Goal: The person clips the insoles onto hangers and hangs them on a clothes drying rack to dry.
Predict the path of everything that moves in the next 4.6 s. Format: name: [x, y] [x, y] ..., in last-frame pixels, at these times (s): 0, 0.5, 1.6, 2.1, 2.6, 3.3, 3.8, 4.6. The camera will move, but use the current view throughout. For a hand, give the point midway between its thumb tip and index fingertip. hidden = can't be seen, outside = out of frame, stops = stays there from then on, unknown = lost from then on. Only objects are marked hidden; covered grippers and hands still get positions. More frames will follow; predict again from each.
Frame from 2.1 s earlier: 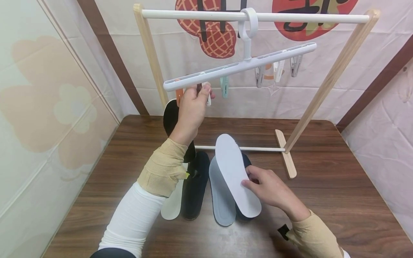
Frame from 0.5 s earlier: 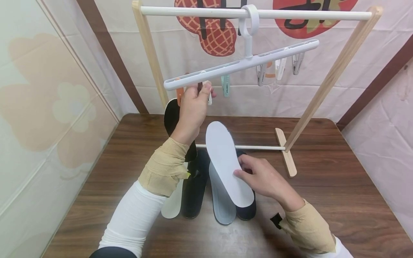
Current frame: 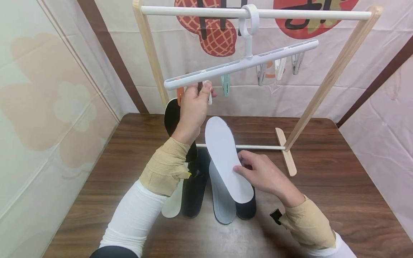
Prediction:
white insole: [227, 159] [225, 155] [222, 151] [222, 150] [221, 148] [220, 146] stops
right hand: [227, 167] [225, 164] [222, 160] [221, 158] [221, 157] [220, 155] stops

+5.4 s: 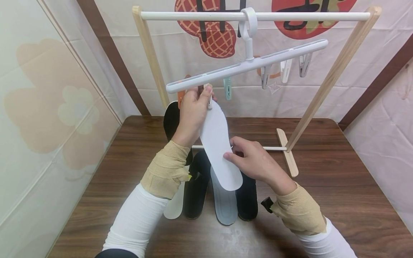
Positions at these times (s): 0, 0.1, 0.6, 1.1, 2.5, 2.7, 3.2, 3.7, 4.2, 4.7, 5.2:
white insole: [219, 145] [219, 145] [218, 144] [218, 144] [218, 140] [218, 140] [217, 135] [217, 134] [216, 132] [212, 130] [211, 130]
left hand: [203, 87] [203, 86] [202, 86] [202, 85] [202, 92] [202, 93] [202, 97] [203, 104] [200, 119] [196, 131] [196, 137]
right hand: [218, 154] [218, 154] [217, 154] [217, 154] [227, 167] [229, 169] [235, 172] [241, 177] [244, 184] [243, 187] [244, 189]

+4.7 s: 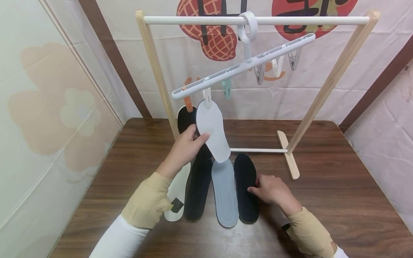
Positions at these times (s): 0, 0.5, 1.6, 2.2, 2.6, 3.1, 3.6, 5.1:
black insole: [247, 188] [246, 188] [247, 188] [252, 185] [254, 182] [256, 181] [255, 179] [257, 176]
left hand: [198, 132] [197, 138] [199, 145] [200, 149] [201, 153] [205, 152] [209, 146] [220, 120]
right hand: [244, 189] [246, 191] [245, 189] [250, 182] [250, 178] [252, 180] [252, 179] [252, 176]

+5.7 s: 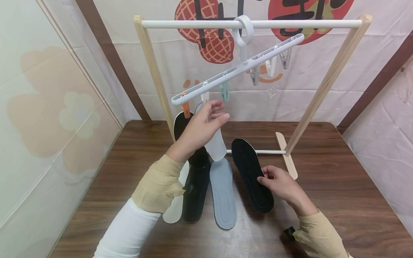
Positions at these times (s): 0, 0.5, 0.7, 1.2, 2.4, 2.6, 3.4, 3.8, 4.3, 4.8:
black insole: [252, 176] [252, 175] [252, 175] [251, 173] [250, 169] [250, 168] [248, 165] [246, 163] [244, 162] [241, 158]
left hand: [217, 109] [216, 102] [217, 100] [217, 92] [218, 85] stops
right hand: [250, 177] [250, 176] [249, 176] [250, 176] [250, 171] [249, 170] [247, 168] [247, 168] [246, 168] [243, 165]

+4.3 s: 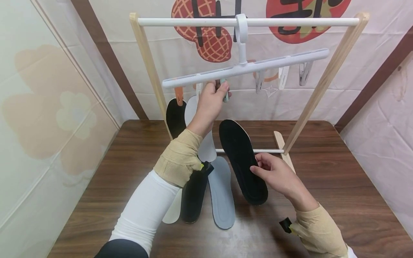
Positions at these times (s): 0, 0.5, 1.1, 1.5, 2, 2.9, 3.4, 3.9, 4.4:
black insole: [243, 162] [239, 158] [238, 155] [237, 153] [237, 150] [236, 147] [235, 146] stops
right hand: [244, 167] [241, 165] [238, 162] [238, 160] [238, 158] [237, 155] [236, 154] [236, 152] [236, 151]

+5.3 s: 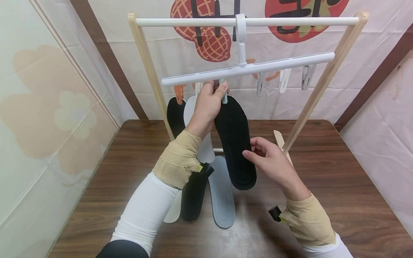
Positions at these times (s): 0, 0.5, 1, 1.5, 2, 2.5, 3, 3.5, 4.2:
left hand: [218, 84] [217, 86] [217, 85] [219, 86] [218, 91] [218, 102] [215, 111] [214, 124] [213, 133]
right hand: [236, 150] [235, 151] [234, 151] [233, 152] [232, 152] [232, 153] [231, 154] stops

